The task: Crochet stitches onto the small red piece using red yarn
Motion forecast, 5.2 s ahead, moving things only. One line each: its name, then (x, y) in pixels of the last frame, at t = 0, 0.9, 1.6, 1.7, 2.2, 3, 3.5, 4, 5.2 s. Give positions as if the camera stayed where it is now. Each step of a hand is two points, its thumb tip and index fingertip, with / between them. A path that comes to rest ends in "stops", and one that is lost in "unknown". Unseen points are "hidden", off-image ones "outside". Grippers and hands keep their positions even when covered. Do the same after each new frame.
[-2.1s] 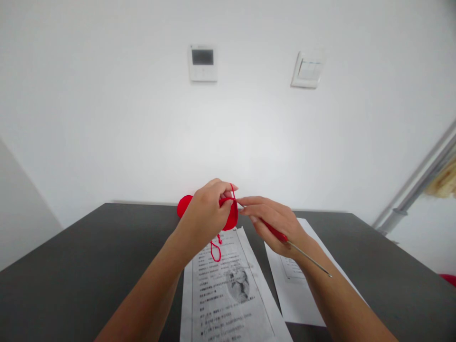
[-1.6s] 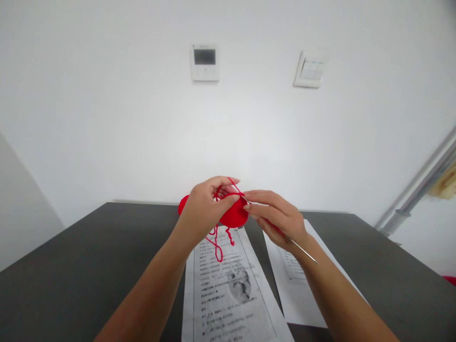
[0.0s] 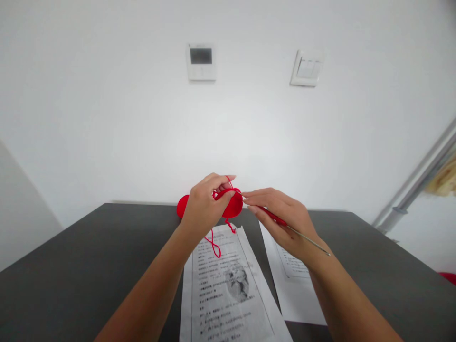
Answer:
small red crocheted piece: (232, 203) (232, 234) (230, 220) (228, 220) (235, 218) (236, 202) (234, 209) (227, 214) (206, 220)
red-handled metal crochet hook: (279, 221) (279, 199) (280, 202) (284, 211) (284, 223) (276, 226) (275, 232) (281, 222) (292, 225)
left hand: (231, 190)/(237, 184) (246, 213)/(246, 203) (239, 204)/(237, 199) (238, 206)/(236, 202) (243, 209)/(244, 201) (239, 183)/(242, 181) (233, 179)/(243, 181) (242, 187)/(254, 194) (226, 214)/(241, 203)
right hand: (253, 211)/(240, 206) (276, 195)/(267, 200) (272, 197)/(266, 195) (270, 206)/(264, 202) (255, 215)/(240, 211) (254, 209)/(244, 203) (252, 214)/(240, 210) (253, 213)/(242, 212) (266, 227)/(255, 224)

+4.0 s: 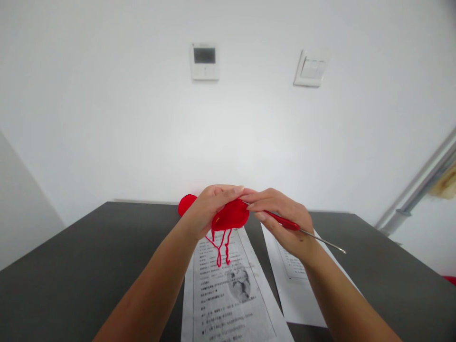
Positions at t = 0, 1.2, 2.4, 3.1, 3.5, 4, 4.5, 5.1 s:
small red crocheted piece: (231, 215) (210, 220) (221, 226) (227, 221) (233, 219) (231, 219) (231, 222) (231, 214)
red-handled metal crochet hook: (286, 223) (298, 226) (301, 217) (284, 226) (294, 217) (298, 213) (300, 216) (295, 219)
left hand: (247, 187)/(257, 195) (230, 214)/(245, 203) (239, 221)/(241, 211) (245, 214)/(250, 197) (244, 203)/(246, 200) (242, 206)/(244, 202) (242, 208)/(248, 204) (234, 200)/(242, 197)
right hand: (257, 214)/(246, 213) (271, 228)/(260, 225) (279, 220)/(274, 217) (258, 220)/(243, 216) (266, 211)/(257, 209) (277, 209)/(267, 212) (276, 212)/(266, 219) (269, 210)/(254, 214)

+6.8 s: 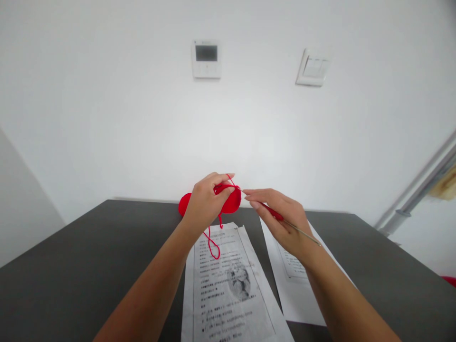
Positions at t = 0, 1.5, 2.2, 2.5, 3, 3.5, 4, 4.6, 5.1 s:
small red crocheted piece: (229, 199) (237, 208) (234, 201) (231, 213) (220, 210) (210, 220) (212, 230) (211, 231) (209, 235)
red-handled metal crochet hook: (277, 216) (288, 218) (286, 218) (283, 219) (289, 217) (285, 228) (291, 228) (291, 231) (295, 243)
left hand: (231, 187)/(236, 178) (243, 197)/(245, 195) (240, 184)/(249, 190) (246, 204)/(252, 195) (238, 204)/(240, 197) (228, 221)/(230, 216) (229, 234)/(230, 229) (229, 237)/(226, 233) (231, 241)/(224, 246)
right hand: (256, 205)/(244, 202) (262, 208)/(248, 204) (262, 207)/(249, 204) (259, 212)/(246, 210) (262, 212)/(252, 210) (262, 229)/(248, 230) (265, 234)/(256, 240) (266, 237)/(255, 242) (275, 254)/(254, 258)

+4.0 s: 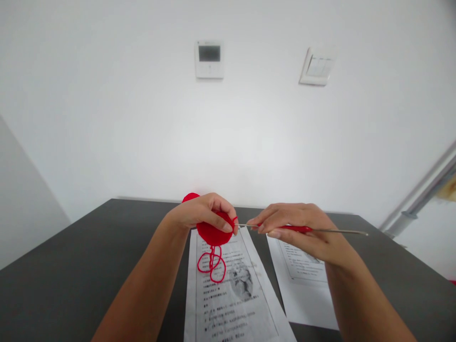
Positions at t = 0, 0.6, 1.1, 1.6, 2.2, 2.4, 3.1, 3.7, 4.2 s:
small red crocheted piece: (215, 230) (214, 231) (212, 235) (216, 235) (229, 219) (235, 219) (235, 212) (237, 217) (238, 214)
red-handled metal crochet hook: (296, 229) (295, 232) (300, 244) (293, 219) (286, 227) (288, 227) (296, 209) (304, 211) (306, 214)
left hand: (232, 234)/(233, 229) (233, 237)/(229, 233) (234, 241)/(227, 246) (235, 239)/(232, 236) (244, 213)/(243, 203) (249, 212)/(250, 201) (245, 196)/(246, 192) (245, 202)/(250, 197) (243, 200)/(249, 198)
right hand: (269, 235)/(260, 240) (269, 237)/(259, 242) (279, 255)/(258, 258) (273, 228)/(266, 233) (261, 223)/(247, 219) (262, 221)/(247, 218) (275, 205)/(266, 205) (287, 208)/(277, 213) (280, 208)/(270, 214)

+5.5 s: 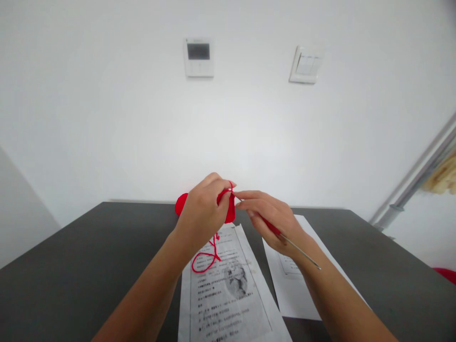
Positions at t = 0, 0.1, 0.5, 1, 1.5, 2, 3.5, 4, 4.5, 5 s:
small red crocheted piece: (228, 207) (229, 208) (231, 210) (231, 205) (232, 200) (224, 197) (226, 225) (222, 228) (231, 228) (232, 205)
red-handled metal crochet hook: (274, 229) (279, 218) (273, 223) (273, 225) (261, 222) (267, 214) (287, 204) (278, 201) (278, 229) (287, 215)
left hand: (225, 190)/(236, 192) (225, 190)/(236, 192) (229, 191)/(239, 193) (235, 190)/(236, 179) (233, 186)/(232, 174) (223, 184)/(229, 179) (235, 212)/(234, 206) (232, 215)/(232, 210) (239, 215)/(236, 208) (234, 188)/(238, 186)
right hand: (253, 211)/(236, 211) (255, 207)/(239, 208) (252, 209)/(236, 207) (248, 214)/(238, 208) (242, 206)/(233, 201) (247, 205)/(237, 203) (268, 203)/(261, 208) (268, 200)/(262, 206) (249, 224)/(236, 219) (257, 205)/(245, 203)

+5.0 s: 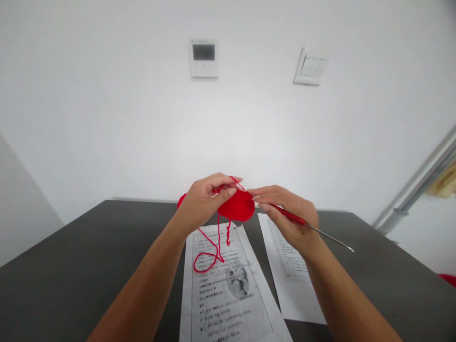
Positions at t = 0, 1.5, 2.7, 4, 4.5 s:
small red crocheted piece: (236, 205) (220, 222) (210, 236) (232, 214) (230, 219)
red-handled metal crochet hook: (292, 217) (290, 227) (300, 227) (295, 216) (296, 210)
left hand: (238, 189)/(243, 186) (240, 215)/(248, 189) (232, 239)/(244, 225) (242, 198)/(243, 191) (241, 203)/(243, 196)
right hand: (261, 206)/(249, 203) (255, 222)/(245, 218) (273, 239)/(263, 236) (265, 209)/(255, 207) (275, 208)/(265, 210)

